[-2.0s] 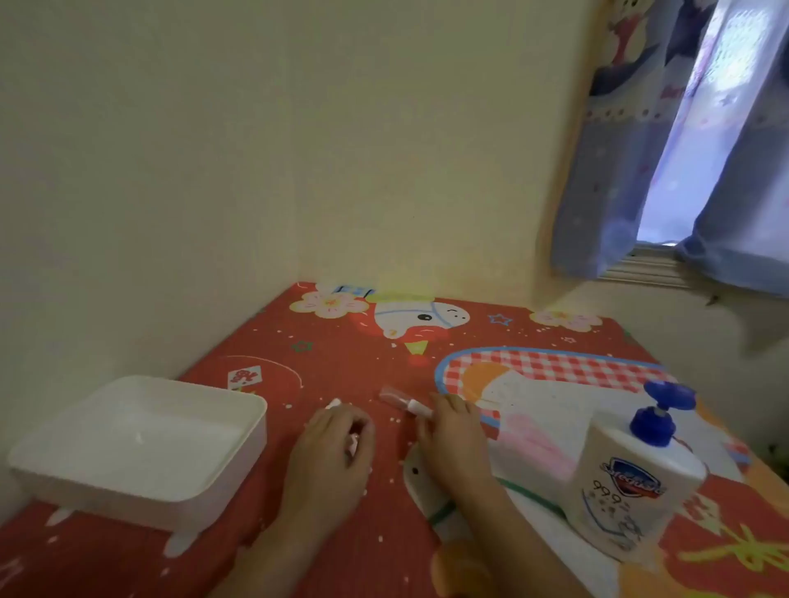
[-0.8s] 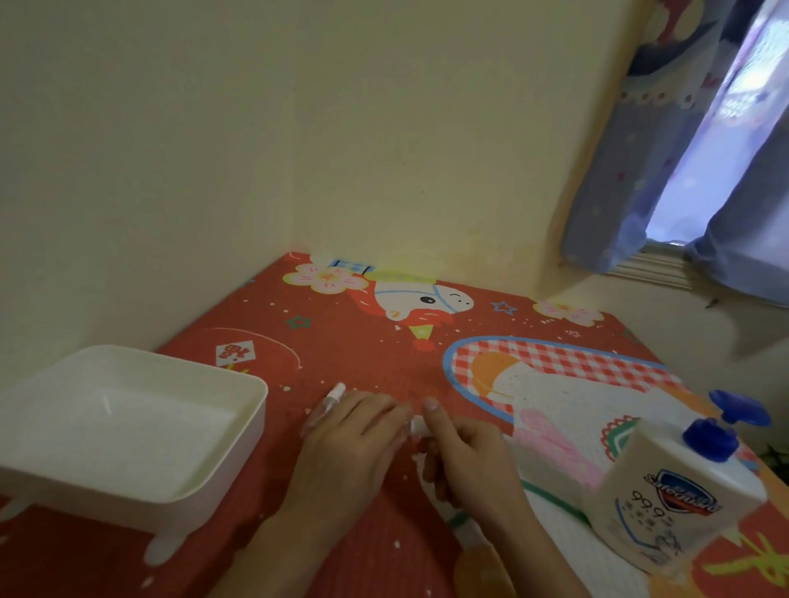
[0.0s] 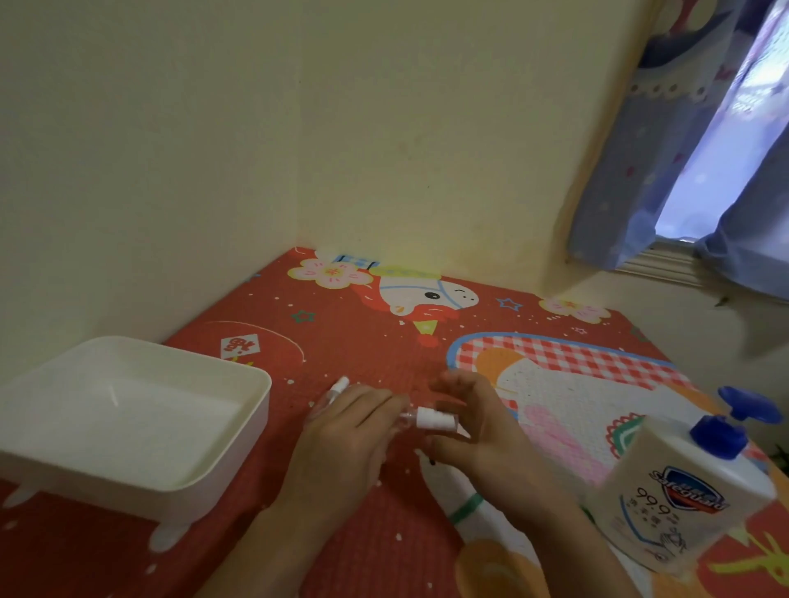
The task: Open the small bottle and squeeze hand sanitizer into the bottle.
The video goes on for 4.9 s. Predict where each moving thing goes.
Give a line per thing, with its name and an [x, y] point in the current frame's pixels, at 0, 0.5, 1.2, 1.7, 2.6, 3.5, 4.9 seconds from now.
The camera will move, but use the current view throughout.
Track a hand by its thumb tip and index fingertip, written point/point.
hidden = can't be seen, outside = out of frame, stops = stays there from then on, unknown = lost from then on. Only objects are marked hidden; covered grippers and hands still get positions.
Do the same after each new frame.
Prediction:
small clear bottle: [402, 417] [392, 408] [336, 387] [346, 393] [497, 444] [617, 454] [549, 464]
white spray cap with tube: [434, 419] [447, 409] [377, 468] [373, 479] [390, 494] stops
white sanitizer bottle with blue pump: [679, 491] [679, 491] [679, 491] [679, 491] [679, 491] [683, 500] [632, 543]
left hand: [393, 421]/[404, 400] [387, 413]/[390, 388] [351, 380]/[339, 356] [363, 390]/[354, 364] [520, 449]/[513, 434] [647, 457]/[660, 441] [568, 465]/[594, 454]
right hand: [416, 436]/[426, 385] [438, 419]/[444, 406] [370, 471]/[375, 458] [380, 460]/[380, 456] [566, 491]/[562, 494] [685, 496]/[746, 459] [612, 427]/[632, 368]

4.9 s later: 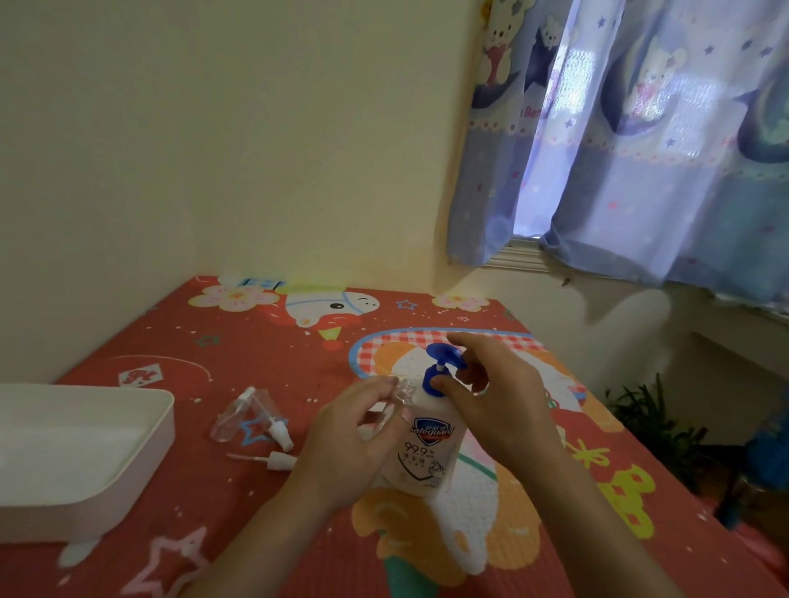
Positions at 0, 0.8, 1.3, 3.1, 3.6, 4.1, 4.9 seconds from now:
small clear bottle: [392, 406] [412, 405] [421, 386] [397, 380] [395, 388] [382, 384] [381, 385]
white sanitizer bottle with blue pump: [427, 436] [427, 436] [436, 439] hidden [433, 450] [422, 458] [419, 458]
left hand: [408, 405]/[416, 391] [421, 415]/[424, 414] [425, 392]/[434, 394] [412, 380]/[414, 384] [410, 388]/[415, 386] [398, 385]/[406, 382] [396, 389]/[406, 383]
right hand: [438, 374]/[446, 331] [446, 358]/[454, 347] [449, 342]/[439, 341] unknown

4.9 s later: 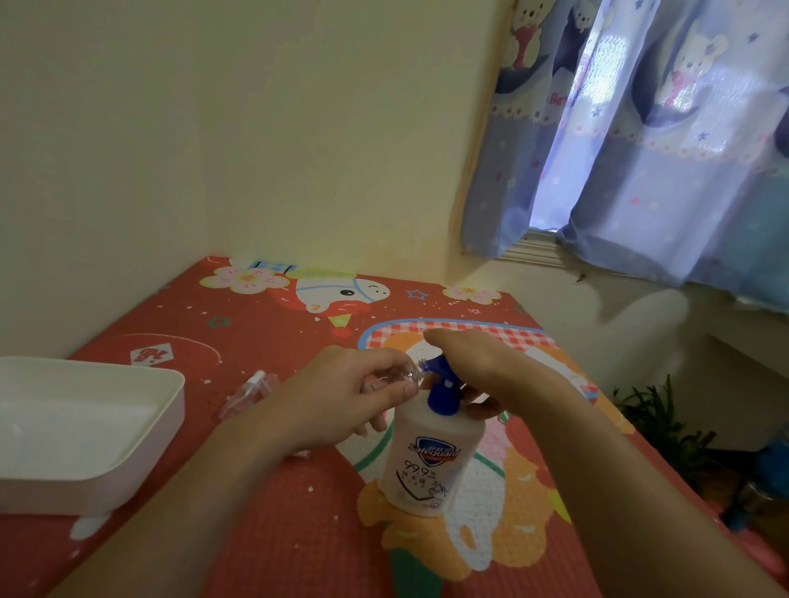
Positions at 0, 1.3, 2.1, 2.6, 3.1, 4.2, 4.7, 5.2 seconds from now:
right hand: [427, 346]/[431, 375] [438, 351]/[447, 380] [426, 340]/[430, 382] [436, 360]/[438, 381] [428, 348]/[437, 378] [427, 344]/[436, 382] [448, 350]/[440, 368] [432, 331]/[438, 374]

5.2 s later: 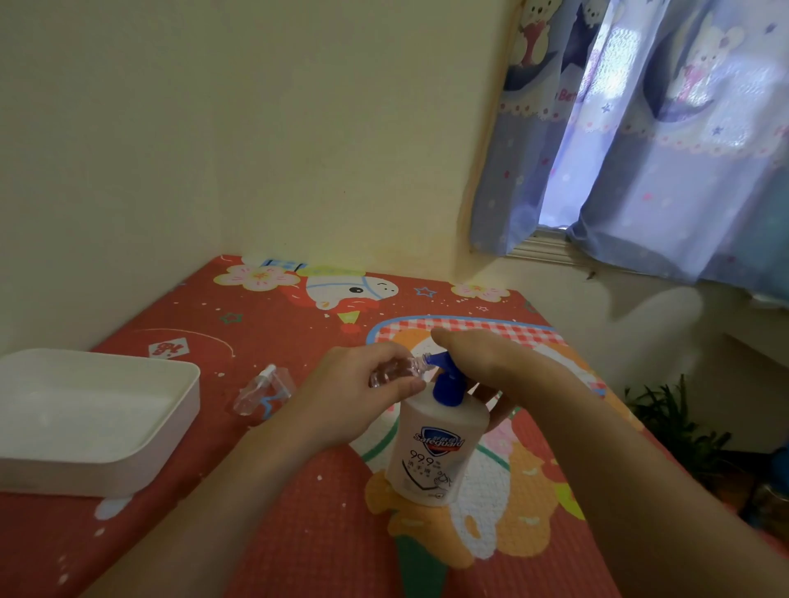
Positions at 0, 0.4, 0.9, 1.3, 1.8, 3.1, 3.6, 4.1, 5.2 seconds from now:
right hand: [437, 325]/[444, 368] [435, 342]/[442, 375] [445, 353]/[442, 375] [440, 333]/[445, 374] [456, 364]/[449, 372] [439, 356]/[442, 371] [451, 359]/[447, 373] [453, 358]/[449, 367] [447, 361]/[448, 372]

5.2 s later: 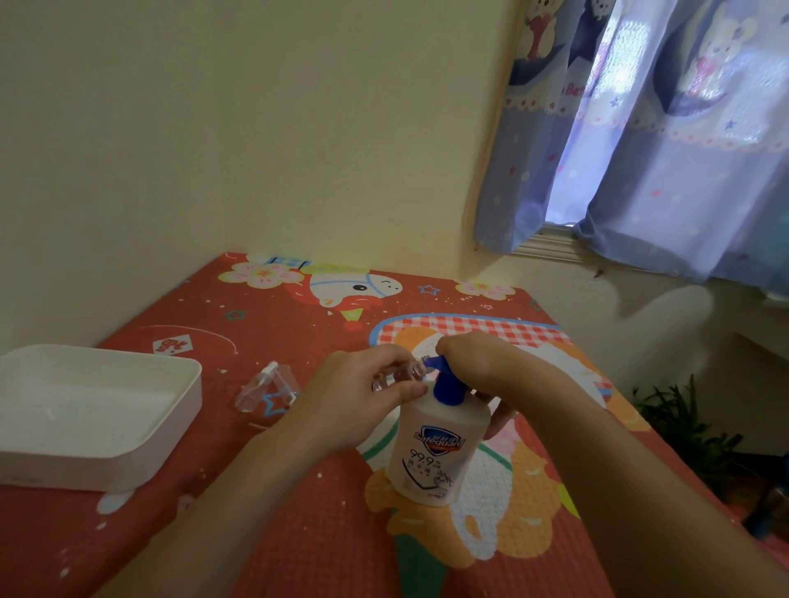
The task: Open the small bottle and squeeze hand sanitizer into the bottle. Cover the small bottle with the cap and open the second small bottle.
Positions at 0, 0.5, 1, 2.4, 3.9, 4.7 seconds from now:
small clear bottle: [398, 374] [400, 371] [401, 372] [381, 370] [270, 365] [208, 402]
white sanitizer bottle with blue pump: [436, 444] [437, 443] [436, 442] [446, 433] [473, 409] [473, 409]
left hand: [422, 380]/[419, 361] [423, 375]/[421, 359] [422, 373]/[419, 359] [407, 372]/[400, 356] [289, 354]/[299, 360] [229, 403]/[222, 380]
right hand: [447, 357]/[448, 369] [452, 362]/[449, 382] [448, 344]/[439, 364] [438, 421]/[447, 369] [390, 374]/[395, 352] [283, 429]/[286, 411]

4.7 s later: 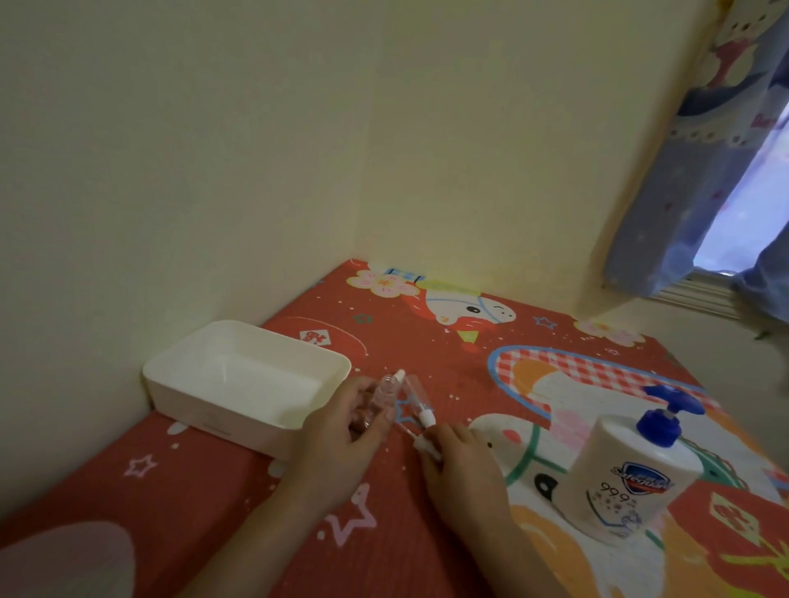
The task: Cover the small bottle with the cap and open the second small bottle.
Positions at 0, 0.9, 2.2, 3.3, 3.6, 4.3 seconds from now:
small clear bottle: [376, 402] [395, 414] [399, 434] [396, 437] [393, 435] [363, 409]
white spray cap with tube: [425, 446] [447, 391] [422, 416] [428, 412] [429, 405] [376, 379]
left hand: [395, 407]/[387, 384] [402, 420]/[409, 389] [410, 435]/[421, 402] [414, 441]/[417, 402] [409, 436]/[407, 395] [380, 439]/[365, 468]
right hand: [420, 441]/[420, 423] [443, 383]/[428, 375] [404, 386]/[419, 399] [413, 414]/[431, 422] [411, 403]/[431, 421] [376, 373]/[381, 395]

